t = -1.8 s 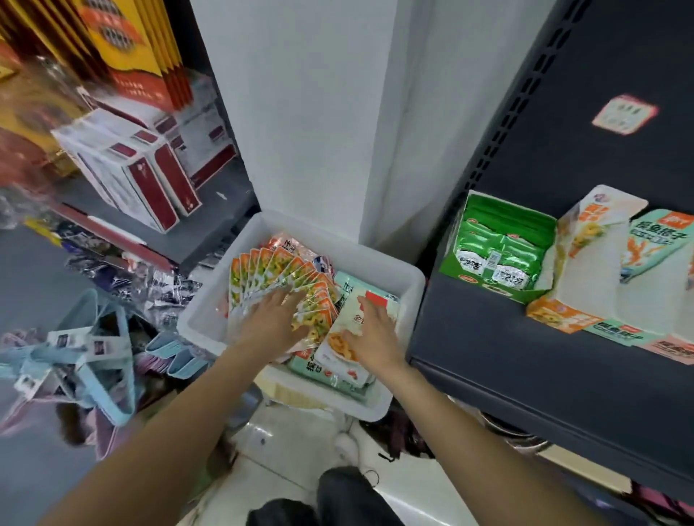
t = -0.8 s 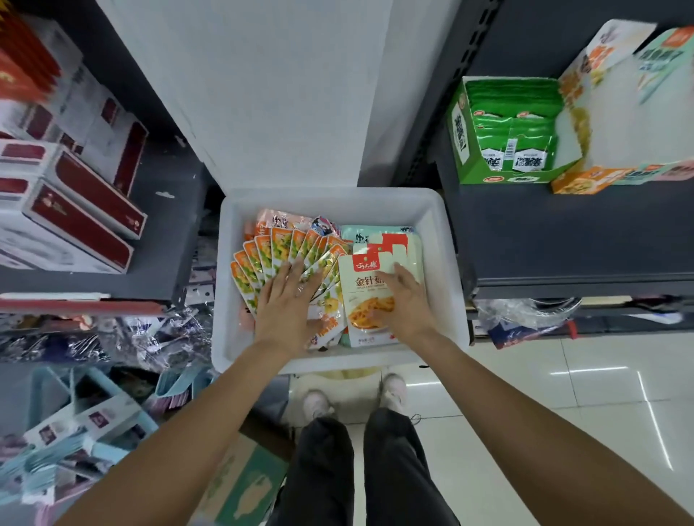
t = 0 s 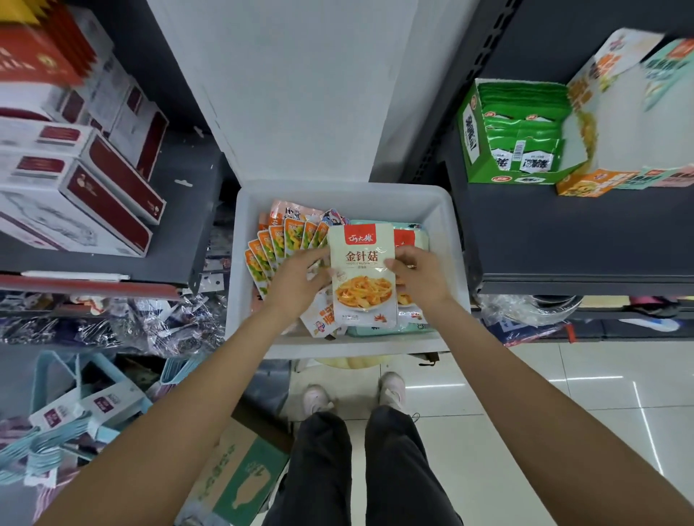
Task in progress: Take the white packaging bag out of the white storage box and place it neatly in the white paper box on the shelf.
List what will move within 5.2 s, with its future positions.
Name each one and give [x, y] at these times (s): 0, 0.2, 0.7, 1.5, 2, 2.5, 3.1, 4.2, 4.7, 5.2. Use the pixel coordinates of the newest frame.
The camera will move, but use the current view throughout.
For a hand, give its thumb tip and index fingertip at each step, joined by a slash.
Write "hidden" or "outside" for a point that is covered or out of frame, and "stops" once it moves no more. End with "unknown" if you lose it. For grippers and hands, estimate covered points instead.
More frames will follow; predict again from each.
white enoki mushroom pouch: [363, 275] [389, 244] [662, 200] outside outside outside outside outside outside outside
left hand: [332, 267]/[333, 243] [351, 221]/[354, 207] [667, 137]/[688, 133] outside outside outside outside outside outside outside
right hand: [386, 262]/[386, 266] [422, 233]/[418, 236] outside outside outside outside outside outside outside outside

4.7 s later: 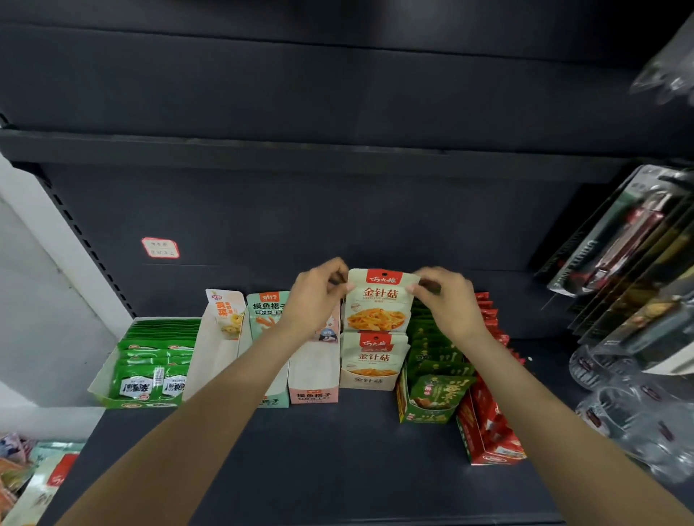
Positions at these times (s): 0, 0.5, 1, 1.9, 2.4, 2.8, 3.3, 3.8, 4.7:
white enoki mushroom pouch: [380, 304] [377, 313] [375, 322] [358, 346] hidden hidden hidden hidden hidden
small stack of white enoki pouches: [43, 488] [43, 488] [43, 488] [43, 488] [43, 488] [43, 488] [43, 488] outside outside
left hand: [352, 283]/[348, 283] [345, 299]/[347, 296] [349, 308]/[353, 307] [148, 457]/[149, 439] outside outside outside outside outside
right hand: [410, 285]/[404, 277] [407, 301]/[404, 295] [405, 315]/[404, 310] [214, 432]/[216, 409] outside outside/[42, 464] outside/[36, 493] outside/[46, 482] outside

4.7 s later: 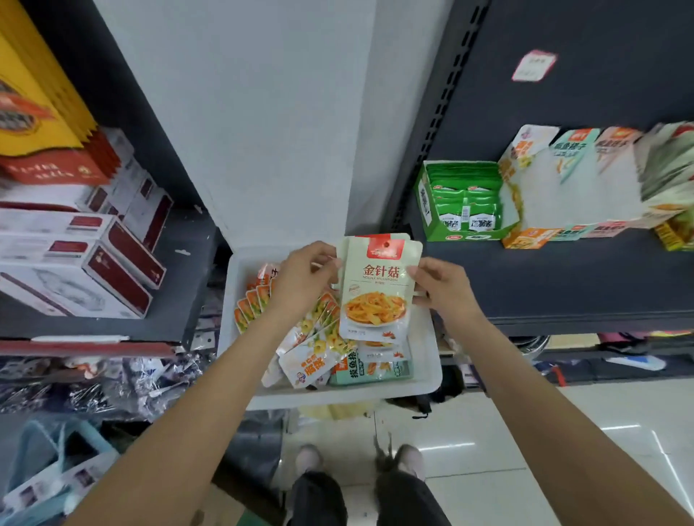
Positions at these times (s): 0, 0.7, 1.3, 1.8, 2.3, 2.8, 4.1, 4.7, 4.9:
small stack of white enoki pouches: [377, 289] outside outside outside outside outside hidden hidden hidden
small stack of white enoki pouches: [382, 350] [382, 350] [382, 350] [382, 350] [382, 350] [382, 350] [382, 350] [382, 350] [370, 322]
left hand: [338, 260]/[345, 256] outside outside outside outside outside [368, 326]/[345, 299] [325, 348]/[301, 299] [322, 347]/[300, 301]
right hand: [411, 270]/[402, 275] outside outside outside outside outside [417, 311]/[409, 283] [357, 338]/[364, 297] [356, 340]/[361, 298]

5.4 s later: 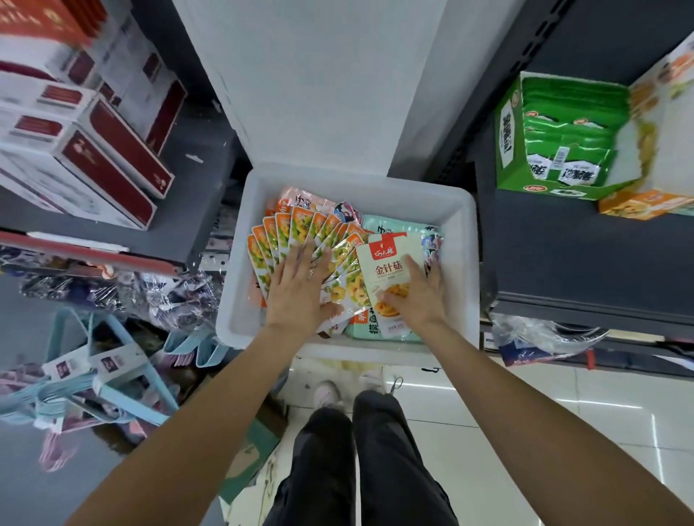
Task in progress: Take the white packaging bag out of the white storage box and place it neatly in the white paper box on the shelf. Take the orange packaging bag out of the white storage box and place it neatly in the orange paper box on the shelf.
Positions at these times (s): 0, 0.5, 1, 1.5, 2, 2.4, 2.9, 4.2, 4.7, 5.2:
small stack of white enoki pouches: [391, 282] [392, 283] [409, 261] outside outside outside outside outside outside outside
left hand: [342, 298]/[326, 240] [338, 299]/[325, 242] [361, 251]/[366, 220] outside outside outside outside outside outside [613, 256]/[585, 228]
right hand: [379, 291]/[406, 252] [386, 293]/[419, 256] [435, 252]/[428, 248] outside outside outside outside outside outside [683, 250]/[664, 220]

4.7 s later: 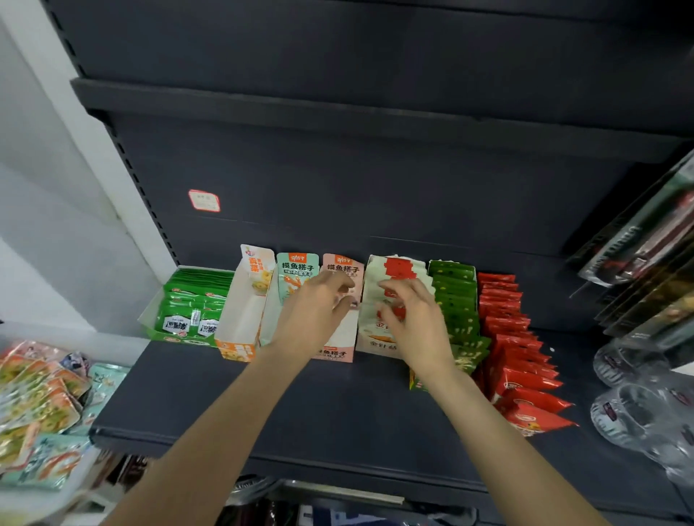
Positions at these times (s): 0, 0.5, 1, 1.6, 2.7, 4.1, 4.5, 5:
orange and white snack packet: hidden hidden outside outside outside [136, 270] [149, 265] [209, 250]
orange and white snack packet: hidden hidden hidden [29, 406] outside [220, 259] [243, 272] [246, 295]
left hand: [351, 293]/[353, 280] [111, 387]/[115, 366] outside outside outside [139, 246]/[146, 247] [151, 237]/[158, 240] [206, 222]/[215, 223]
right hand: [381, 303]/[379, 282] [145, 380]/[154, 359] [9, 425]/[37, 382] [18, 435]/[49, 389] [4, 397]/[13, 389] [246, 239]/[240, 241] [260, 253]/[257, 250] [273, 264]/[266, 254]

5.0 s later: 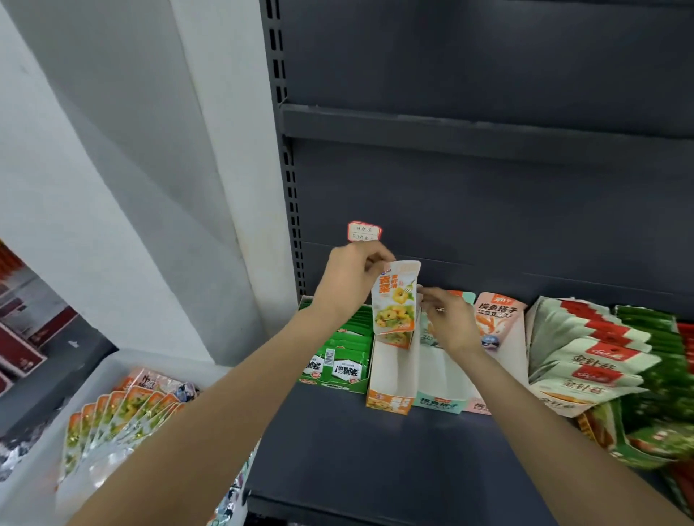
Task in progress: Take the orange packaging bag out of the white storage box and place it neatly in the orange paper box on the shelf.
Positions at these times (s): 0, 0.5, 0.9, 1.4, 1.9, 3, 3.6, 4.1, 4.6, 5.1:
orange and white snack packet: [395, 297] [400, 296] [398, 304] [397, 315] [397, 308] [397, 308] [397, 308] [397, 308] [397, 308] hidden
orange and white snack packet: hidden hidden hidden hidden hidden hidden hidden [108, 432] [83, 393] [250, 323]
orange and white snack packet: hidden hidden hidden hidden hidden [133, 462] [157, 441] [147, 427] [139, 390] [303, 329]
left hand: [380, 262]/[391, 263] [380, 256]/[391, 257] [384, 264]/[395, 265] [385, 283]/[397, 275] [294, 329]/[297, 316] [81, 468]/[95, 412] [90, 454]/[100, 408] [89, 425]/[92, 427] [76, 362]/[86, 361] [240, 285]/[245, 290]
right hand: [430, 305]/[417, 291] [428, 316]/[427, 288] [410, 319]/[425, 294] [405, 320]/[417, 295] [326, 335]/[322, 308] [143, 467]/[162, 400] [169, 431]/[190, 414] [153, 418]/[157, 439] [162, 370]/[162, 388] [333, 304]/[323, 311]

